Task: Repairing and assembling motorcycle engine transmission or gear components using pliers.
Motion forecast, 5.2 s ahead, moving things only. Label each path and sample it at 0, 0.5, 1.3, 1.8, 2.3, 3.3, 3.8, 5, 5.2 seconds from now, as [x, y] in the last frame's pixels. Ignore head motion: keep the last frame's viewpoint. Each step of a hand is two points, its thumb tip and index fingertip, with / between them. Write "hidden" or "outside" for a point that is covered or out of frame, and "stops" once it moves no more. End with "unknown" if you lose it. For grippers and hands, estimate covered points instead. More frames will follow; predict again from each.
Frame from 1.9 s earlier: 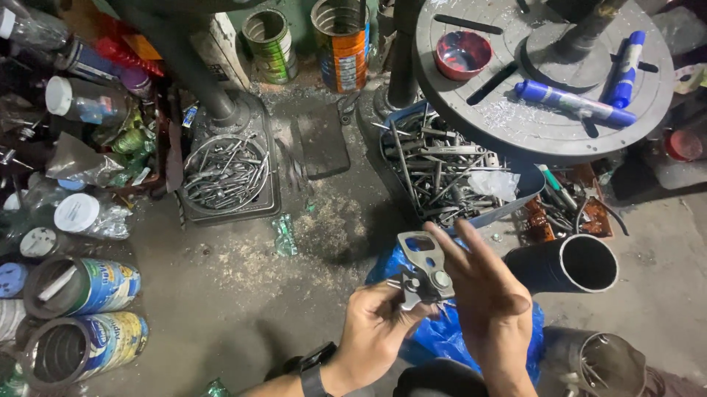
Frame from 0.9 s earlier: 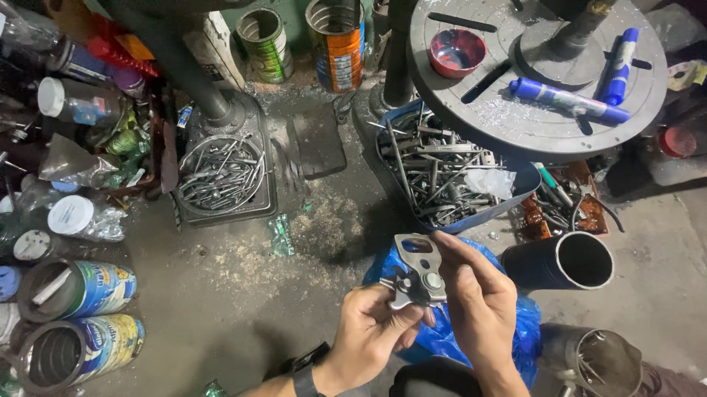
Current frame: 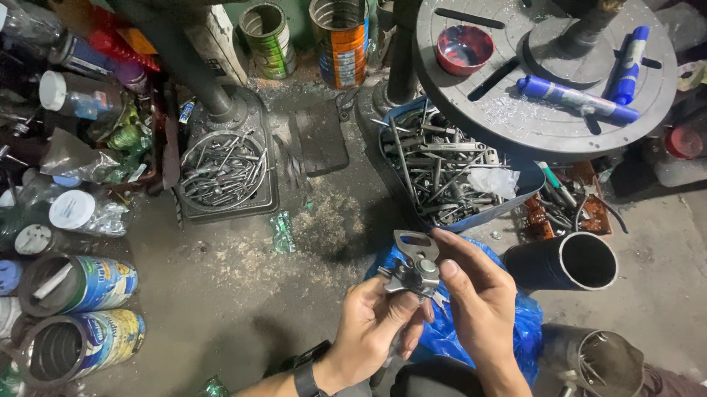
metal gear shift shaft with slotted plate: [416, 268] [416, 267] [398, 265] [389, 281] [403, 288] [428, 290] [432, 289] outside outside
left hand: [411, 295]/[424, 299] [410, 293]/[423, 303] [375, 270]/[415, 293] [377, 278]/[405, 337] [407, 302]/[411, 285] [407, 295]/[406, 274] [414, 300]/[415, 286] outside/[389, 392] outside/[369, 393]
right hand: [445, 264]/[439, 234] [445, 263]/[441, 234] [453, 262]/[444, 237] [452, 260]/[443, 239] [457, 289]/[439, 259] [471, 314]/[473, 272] [482, 288]/[474, 261] [490, 393]/[492, 379] [532, 376]/[531, 369]

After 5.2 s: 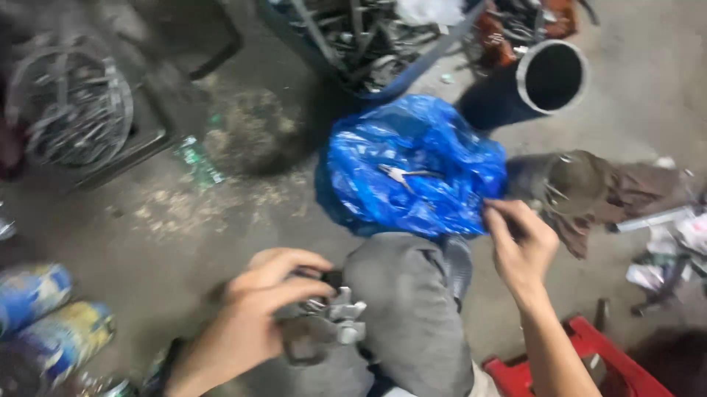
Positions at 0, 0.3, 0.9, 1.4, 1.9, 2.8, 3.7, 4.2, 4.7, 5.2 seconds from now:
metal gear shift shaft with slotted plate: [329, 329] [327, 324] [325, 284] [329, 287] [335, 285] [330, 277] stops
black-handled circlip pliers: [398, 174] [398, 174] [396, 168] [525, 125] [468, 158] [404, 268] [391, 268] [389, 268] [390, 267] [399, 266]
left hand: [305, 328]/[318, 295] [286, 342]/[302, 298] [332, 311]/[328, 264] [344, 305]/[342, 273] [344, 307]/[335, 270] [326, 312]/[320, 291] [327, 311]/[322, 292] [324, 314]/[325, 298] stops
right hand: [490, 215]/[489, 208] [452, 215]/[453, 204] [421, 168]/[418, 157] [550, 145]/[524, 127] [485, 243]/[464, 179] [467, 285]/[420, 241] [459, 274]/[404, 258] [459, 276]/[402, 258] [460, 275]/[404, 257] [466, 273]/[412, 255]

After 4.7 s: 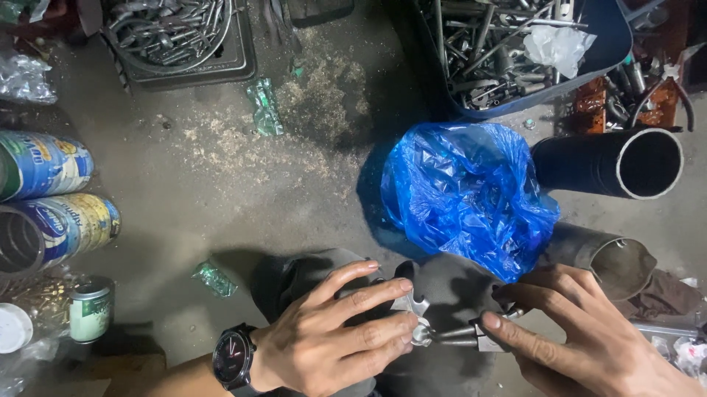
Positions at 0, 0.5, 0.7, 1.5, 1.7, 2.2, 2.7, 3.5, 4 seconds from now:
metal gear shift shaft with slotted plate: [413, 315] [413, 314] [412, 315] [409, 307] [412, 305] stops
black-handled circlip pliers: [490, 336] [492, 334] [491, 334] [481, 330] [483, 330] [482, 329] [590, 258] [488, 350] [485, 344]
left hand: [395, 356]/[401, 341] [397, 357]/[401, 343] [399, 353]/[402, 340] [396, 336]/[398, 322] [399, 336]/[401, 322] [395, 333]/[400, 319] [387, 333]/[403, 315] [399, 330]/[410, 313] [398, 333]/[407, 316]
right hand: [528, 354]/[484, 318] [531, 353]/[487, 315] [532, 357]/[488, 317] [524, 376]/[486, 317] [522, 373]/[483, 316] [523, 354]/[490, 318] [602, 313]/[554, 284] [542, 364]/[504, 344] [538, 359]/[500, 337]

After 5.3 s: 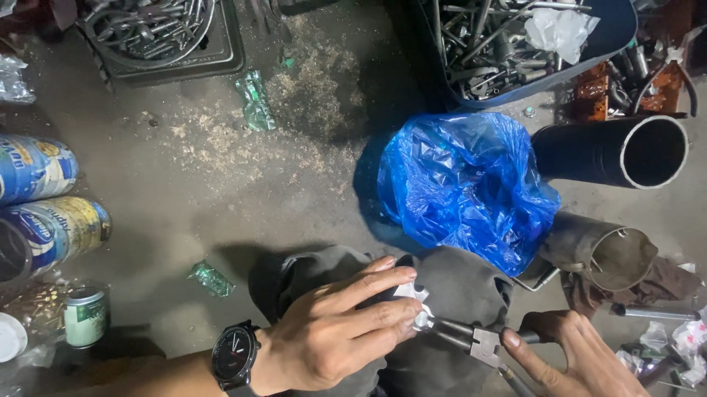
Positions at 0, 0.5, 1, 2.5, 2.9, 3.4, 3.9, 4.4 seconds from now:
metal gear shift shaft with slotted plate: [414, 304] [419, 312] [425, 308] [409, 319] [409, 319] [411, 306] [406, 313] [406, 313]
black-handled circlip pliers: [485, 345] [479, 343] [470, 338] [485, 195] stops
small dark circlip: [424, 321] [420, 318] hidden [425, 257] [440, 262] hidden hidden hidden
small coil spring: hidden hidden hidden hidden hidden hidden [506, 335] [444, 340]
left hand: [400, 335]/[411, 319] [407, 333]/[418, 308] [386, 348]/[407, 303] [410, 260]/[406, 249] [426, 267]/[424, 251] [436, 236]/[437, 239] [416, 248]/[415, 248] [429, 263]/[423, 250]
right hand: [540, 364]/[499, 340] [524, 363]/[493, 337] [507, 343]/[516, 321] [421, 335]/[436, 303] [489, 334]/[490, 302] [434, 361]/[448, 300] [491, 348]/[507, 314] [440, 353]/[452, 320]

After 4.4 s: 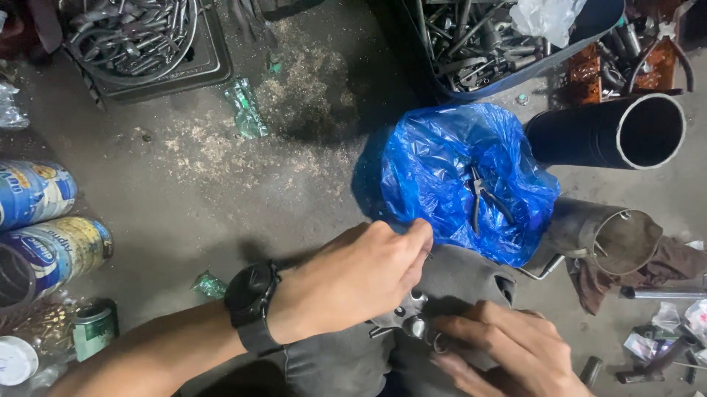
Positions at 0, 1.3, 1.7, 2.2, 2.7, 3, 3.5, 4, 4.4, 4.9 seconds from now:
metal gear shift shaft with slotted plate: [404, 315] [404, 315] [404, 315] [422, 320] [406, 314] [406, 314] [406, 314] [392, 300] [392, 302] [420, 308]
small dark circlip: hidden hidden hidden hidden hidden [417, 266] [403, 267] [400, 298] [396, 288] [436, 319]
small metal washer: hidden hidden hidden hidden [490, 273] [482, 295] [419, 330] stops
small coil spring: [440, 341] [418, 322] [417, 327] [419, 329] [421, 332] [421, 332] hidden hidden hidden hidden
left hand: [423, 262]/[416, 249] [409, 264]/[428, 237] [415, 265]/[418, 244] [420, 320]/[402, 319] [409, 294]/[397, 291] [401, 269]/[397, 265] [387, 271]/[384, 266] [385, 304]/[380, 296] [383, 294]/[380, 288] [430, 337]/[420, 332]
right hand: [440, 353]/[450, 319] [435, 348]/[426, 307] [425, 350]/[421, 303] [450, 338]/[446, 306] [508, 289]/[484, 254] [501, 296]/[497, 276] [435, 352]/[437, 340] [421, 334]/[422, 312] [430, 320]/[430, 301] [461, 360]/[451, 316]

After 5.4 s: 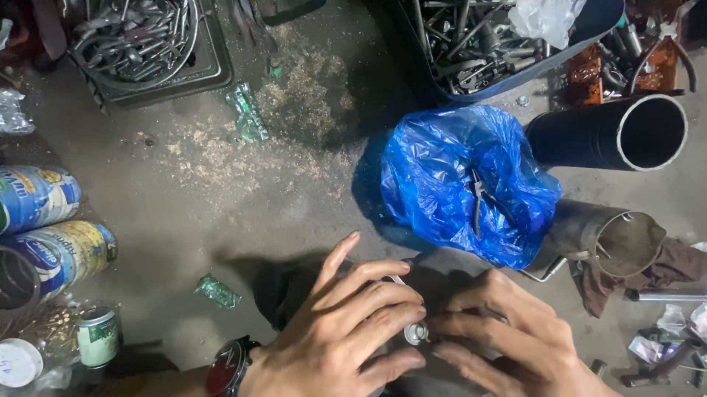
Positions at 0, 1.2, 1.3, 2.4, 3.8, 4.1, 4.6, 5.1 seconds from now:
metal gear shift shaft with slotted plate: [409, 320] [398, 303] stops
black-handled circlip pliers: [478, 189] [478, 189] [478, 189] [480, 186] [490, 323] stops
left hand: [416, 361]/[413, 316] [394, 362]/[402, 338] [392, 358]/[399, 336] [390, 362]/[405, 342] [404, 376]/[407, 350] [403, 376]/[407, 351] [402, 376]/[405, 349] [391, 370]/[398, 345]
right hand: [439, 352]/[442, 322] [424, 351]/[426, 315] [432, 346]/[435, 307] [474, 209]/[495, 193] [546, 346]/[502, 313] [545, 348]/[499, 313] [547, 350]/[495, 316] [546, 360]/[491, 315]

